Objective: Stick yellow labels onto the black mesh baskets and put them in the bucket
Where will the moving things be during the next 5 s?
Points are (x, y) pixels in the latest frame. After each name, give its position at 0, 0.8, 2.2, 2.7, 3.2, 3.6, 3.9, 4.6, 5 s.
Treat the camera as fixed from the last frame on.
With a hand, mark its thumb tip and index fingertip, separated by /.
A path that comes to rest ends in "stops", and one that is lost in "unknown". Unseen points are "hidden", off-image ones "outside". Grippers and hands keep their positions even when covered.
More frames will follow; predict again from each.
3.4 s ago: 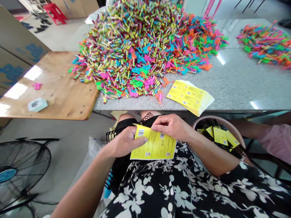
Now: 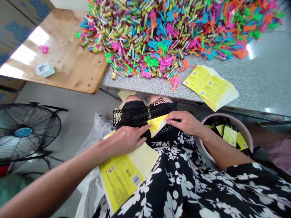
yellow label backing sheet: (127, 173) (128, 171) (125, 168) (129, 146) (146, 110) (163, 106) (166, 117) (164, 115) (163, 117)
yellow label: (157, 125) (155, 127) (159, 124) (177, 126) (233, 134) stops
yellow label: (122, 180) (122, 179) (117, 178) (133, 159) (159, 103) (174, 93) (165, 102) (156, 108) (158, 112)
black mesh basket: (157, 130) (161, 126) (163, 122) (184, 125) (234, 130) stops
left hand: (145, 138)/(150, 125) (145, 138)/(150, 125) (145, 132)/(149, 118) (135, 115)/(135, 110) (136, 101)/(135, 99) (152, 107)/(151, 96) (154, 111)/(156, 108) (151, 117)/(156, 119) (147, 120)/(152, 122)
right hand: (167, 122)/(163, 122) (162, 132)/(157, 129) (172, 116)/(178, 106) (204, 117)/(201, 117) (240, 123)/(245, 129) (176, 99)/(174, 90) (169, 106)/(164, 95) (150, 112)/(151, 108) (154, 110)/(154, 111)

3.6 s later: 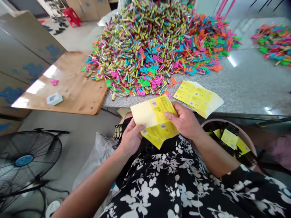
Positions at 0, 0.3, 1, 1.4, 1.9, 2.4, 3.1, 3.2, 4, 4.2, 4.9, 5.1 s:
yellow label backing sheet: (156, 120) (159, 129) (157, 127) (157, 130) (146, 131) (140, 147) (131, 174) (132, 174) (134, 171) stops
yellow label: (163, 108) (157, 117) (150, 122) (152, 126) (155, 113) (163, 117) (155, 137) (154, 135) (153, 131) stops
black mesh basket: (152, 120) (152, 120) (152, 120) (152, 120) (152, 120) (152, 120) (152, 120) (152, 120) (149, 125) stops
left hand: (146, 122)/(145, 113) (148, 125)/(151, 122) (147, 130)/(152, 131) (144, 133)/(148, 135) (128, 128)/(132, 123) unknown
right hand: (165, 113)/(163, 106) (161, 120)/(155, 111) (145, 126)/(146, 123) (148, 124)/(148, 125) (165, 106)/(168, 111) (175, 120)/(170, 120) (166, 133)/(162, 136) (163, 131)/(160, 132) (157, 125)/(158, 121) stops

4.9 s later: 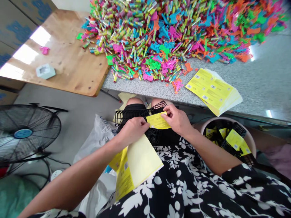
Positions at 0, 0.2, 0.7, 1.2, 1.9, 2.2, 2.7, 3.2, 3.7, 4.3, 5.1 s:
yellow label backing sheet: (135, 162) (136, 162) (134, 169) (132, 167) (128, 170) (119, 166) (137, 160) (158, 153) (146, 128) (157, 130) (82, 123)
yellow label: (158, 121) (158, 121) (157, 122) (156, 122) (156, 122) (170, 121) (229, 150) stops
yellow label: hidden hidden hidden hidden hidden hidden hidden (174, 136) (148, 102) (156, 106) (157, 84)
yellow label: hidden hidden hidden hidden hidden hidden hidden (177, 161) hidden hidden (96, 115)
black mesh basket: (155, 116) (155, 116) (155, 117) (155, 117) (156, 117) (165, 118) (228, 152) stops
left hand: (148, 124)/(145, 129) (148, 125)/(144, 129) (149, 126)/(146, 125) (154, 133)/(151, 123) (152, 133)/(150, 117) (138, 122)/(133, 108) unknown
right hand: (163, 115)/(164, 111) (163, 115)/(163, 112) (163, 116)/(164, 111) (157, 127)/(160, 111) (157, 133)/(157, 113) (174, 133)/(175, 113) (206, 140)/(208, 120) (168, 134)/(167, 136) (145, 109)/(141, 100) (139, 120)/(138, 120) (165, 99)/(166, 101)

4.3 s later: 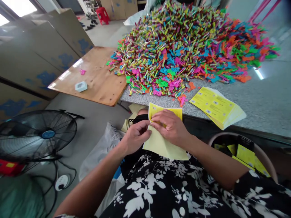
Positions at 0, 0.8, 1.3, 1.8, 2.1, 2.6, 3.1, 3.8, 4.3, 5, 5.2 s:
yellow label backing sheet: (165, 133) (106, 125) (90, 204) (114, 182) (109, 174) (128, 164) (134, 171) (139, 162) (139, 161) (142, 161) (142, 160)
yellow label: (165, 114) (162, 100) (130, 145) (136, 139) (154, 119) (158, 126) (154, 132) (153, 128) stops
yellow label: hidden (116, 120) (84, 211) (107, 193) (99, 186) (127, 176) (130, 181) (140, 171) (141, 169) (145, 169) (146, 168)
black mesh basket: (124, 157) (124, 157) (127, 158) (133, 152) (139, 146) (152, 136) (154, 136) (153, 130) (154, 130) stops
left hand: (152, 131)/(153, 130) (94, 128)/(93, 125) (110, 174)/(114, 164) (125, 151)/(123, 156) (127, 145)/(124, 149) (139, 133)/(135, 136) (150, 136)/(145, 142) (146, 132)/(144, 138) stops
right hand: (151, 124)/(150, 124) (171, 108)/(172, 110) (145, 148)/(142, 147) (152, 139)/(149, 139) (169, 121)/(168, 120) (171, 132)/(167, 132) (164, 138)/(160, 138) stops

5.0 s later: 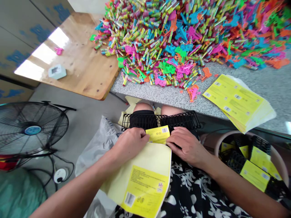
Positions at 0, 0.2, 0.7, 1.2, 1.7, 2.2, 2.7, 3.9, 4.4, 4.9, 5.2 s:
yellow label backing sheet: (141, 178) (141, 177) (134, 178) (135, 183) (138, 184) (127, 182) (159, 133) (174, 142) (115, 115) hidden hidden
yellow label: (158, 134) (158, 134) (158, 136) (157, 137) (158, 135) (173, 134) (258, 166) (251, 170) stops
yellow label: (145, 191) (147, 189) (137, 191) (132, 195) (132, 196) (127, 201) (171, 134) (178, 118) (201, 115) (197, 114) (201, 110)
black mesh basket: (159, 138) (159, 138) (160, 141) (158, 140) (159, 138) (173, 135) (262, 171) (262, 175) stops
left hand: (146, 135)/(142, 143) (146, 135)/(142, 143) (146, 140)/(138, 143) (143, 145)/(145, 131) (152, 149)/(145, 130) (137, 137)/(131, 122) (153, 116)/(145, 118) (168, 150)/(174, 137) (99, 117)/(92, 108) (114, 111)/(110, 108) (165, 143)/(169, 122)
right hand: (168, 144)/(166, 145) (167, 145)/(166, 145) (169, 147)/(171, 151) (159, 152)/(157, 133) (163, 150)/(166, 127) (179, 154)/(188, 127) (256, 165)/(258, 158) (186, 127)/(180, 128) (224, 113)/(217, 115) (212, 125)/(208, 121) (216, 120)/(212, 118)

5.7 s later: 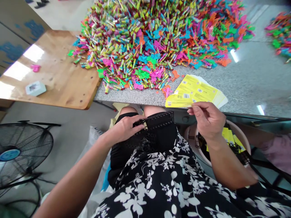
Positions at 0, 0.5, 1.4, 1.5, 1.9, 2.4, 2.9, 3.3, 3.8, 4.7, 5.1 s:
yellow label: (178, 101) (154, 118) (150, 119) (149, 119) (149, 119) (148, 120) (149, 120) (149, 121) (151, 123) (216, 148) (222, 138)
black mesh basket: (156, 122) (153, 124) (149, 122) (149, 122) (149, 122) (148, 122) (149, 122) (150, 123) (149, 125) (219, 149) (223, 140)
black mesh basket: (133, 140) (133, 140) (133, 140) (133, 140) (133, 140) (133, 140) (130, 140) (128, 140) (126, 140) (138, 140) (137, 133)
left hand: (143, 127)/(147, 119) (147, 122)/(145, 117) (142, 120)/(141, 123) (142, 119)/(141, 123) (141, 119)/(140, 122) (141, 119)/(139, 121) (143, 120)/(147, 116) (152, 135)/(150, 119) (129, 135)/(126, 119) (130, 149)/(129, 130) (126, 146)/(124, 128)
right hand: (194, 108)/(192, 106) (166, 124)/(163, 123) (161, 125)/(159, 125) (160, 125)/(159, 125) (159, 125)/(159, 125) (158, 124)/(158, 125) (161, 126)/(159, 124) (154, 133)/(152, 119) (159, 130)/(159, 115) (214, 143)/(212, 137) (155, 143)/(149, 129)

